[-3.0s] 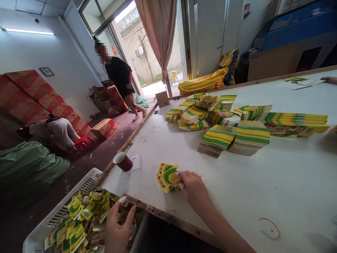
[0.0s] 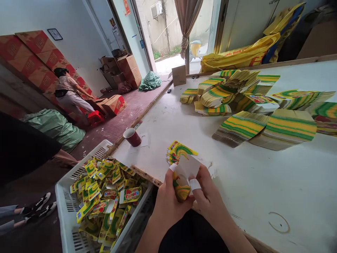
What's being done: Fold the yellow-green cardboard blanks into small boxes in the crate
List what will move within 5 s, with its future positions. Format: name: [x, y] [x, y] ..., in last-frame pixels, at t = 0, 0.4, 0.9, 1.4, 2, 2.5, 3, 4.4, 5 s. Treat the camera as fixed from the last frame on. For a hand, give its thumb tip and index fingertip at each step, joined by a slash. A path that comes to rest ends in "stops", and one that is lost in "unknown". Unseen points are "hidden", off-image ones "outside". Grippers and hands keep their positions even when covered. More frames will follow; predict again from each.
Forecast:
yellow-green cardboard box: [182, 150] [182, 150] [182, 150] [182, 150] [182, 156] [171, 163] [160, 187] [185, 196] [179, 186]
left hand: [191, 195]/[177, 169] [185, 198]/[179, 179] [180, 193]/[171, 176] [179, 190]/[170, 172] [149, 177]/[137, 166] [164, 179]/[161, 165] [151, 194]/[168, 174] [192, 208]/[178, 179] [185, 200]/[178, 179]
right hand: [190, 178]/[186, 165] [187, 179]/[178, 169] [188, 187]/[179, 171] [190, 188]/[177, 186] [193, 167]/[187, 158] [189, 177]/[187, 169] [177, 196]/[176, 188] [194, 190]/[182, 176] [192, 193]/[185, 186]

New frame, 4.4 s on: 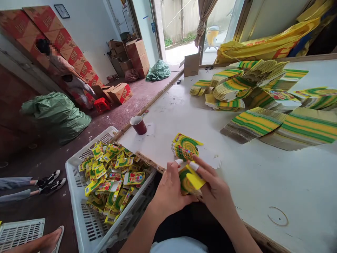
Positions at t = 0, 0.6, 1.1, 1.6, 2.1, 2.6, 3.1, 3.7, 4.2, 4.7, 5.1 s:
yellow-green cardboard box: [190, 180] [185, 172] hidden hidden hidden hidden hidden hidden hidden hidden hidden
yellow-green cardboard box: [187, 145] [187, 145] [187, 147] [155, 172] [173, 175] [181, 172] [188, 178] [183, 176] [182, 175] [116, 169] [116, 169]
left hand: [193, 193]/[182, 167] [187, 185]/[182, 166] [143, 160]/[132, 153] [144, 170]/[166, 159] [171, 169]/[173, 170] [190, 189]/[179, 168] [192, 192]/[186, 174] [188, 185]/[181, 169] [186, 186]/[180, 167] [130, 163]/[116, 155] [165, 171]/[158, 156]
right hand: [197, 178]/[188, 163] [195, 180]/[189, 173] [199, 158]/[195, 149] [172, 188]/[171, 171] [194, 179]/[197, 185] [197, 179]/[210, 154] [192, 180]/[179, 161] [194, 181]/[183, 171] [194, 183]/[185, 175] [200, 158]/[196, 149] [197, 161]/[196, 148]

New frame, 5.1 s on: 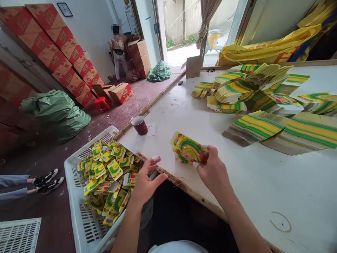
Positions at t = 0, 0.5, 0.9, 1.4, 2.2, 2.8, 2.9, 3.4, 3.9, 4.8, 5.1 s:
yellow-green cardboard box: [189, 148] [154, 174] [169, 172] [179, 177] [181, 185] [180, 179] [179, 178] [174, 177] stops
left hand: [166, 172]/[160, 157] [135, 172]/[154, 165] [158, 164]/[158, 163] [183, 188]/[176, 171] [186, 194]/[181, 172] [184, 192]/[175, 169] [183, 189]/[175, 169] [178, 189]/[169, 167] [177, 190]/[170, 167] [170, 169]/[161, 163] [169, 170]/[160, 164]
right hand: [199, 163]/[198, 149] [160, 196]/[164, 185] [186, 178]/[181, 178] [190, 181]/[192, 161] [188, 190]/[175, 168] [192, 184]/[184, 185] [191, 183]/[183, 182] [186, 183]/[179, 182] [185, 185]/[179, 186] [186, 183]/[180, 180] [190, 185]/[182, 184]

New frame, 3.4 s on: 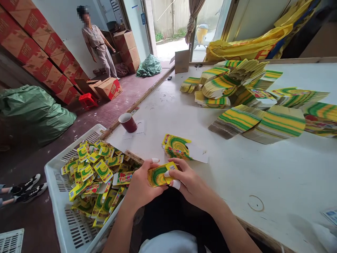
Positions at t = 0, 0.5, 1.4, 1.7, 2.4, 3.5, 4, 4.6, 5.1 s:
yellow-green cardboard box: [177, 145] [177, 145] [177, 145] [177, 145] [177, 146] [165, 169] [170, 175] [179, 180] [172, 175]
left hand: [166, 185]/[158, 164] [166, 186]/[158, 164] [157, 167]/[149, 161] [156, 167]/[149, 162] [99, 160]/[88, 161] [152, 168]/[155, 158] [181, 198]/[171, 163] [185, 194]/[179, 169] [175, 186]/[168, 168]
right hand: [174, 179]/[167, 179] [173, 181]/[167, 182] [173, 178]/[168, 176] [178, 180]/[170, 180] [188, 155]/[185, 148] [175, 176]/[173, 170] [183, 181]/[175, 179] [179, 180]/[176, 158] [179, 181]/[169, 168]

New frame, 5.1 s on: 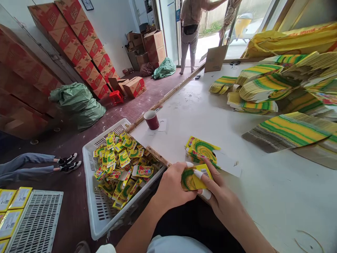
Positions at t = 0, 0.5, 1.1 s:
left hand: [198, 190]/[191, 170] [201, 195]/[193, 170] [156, 164]/[151, 154]
right hand: [202, 186]/[194, 170] [200, 185]/[199, 173] [220, 166]/[211, 159]

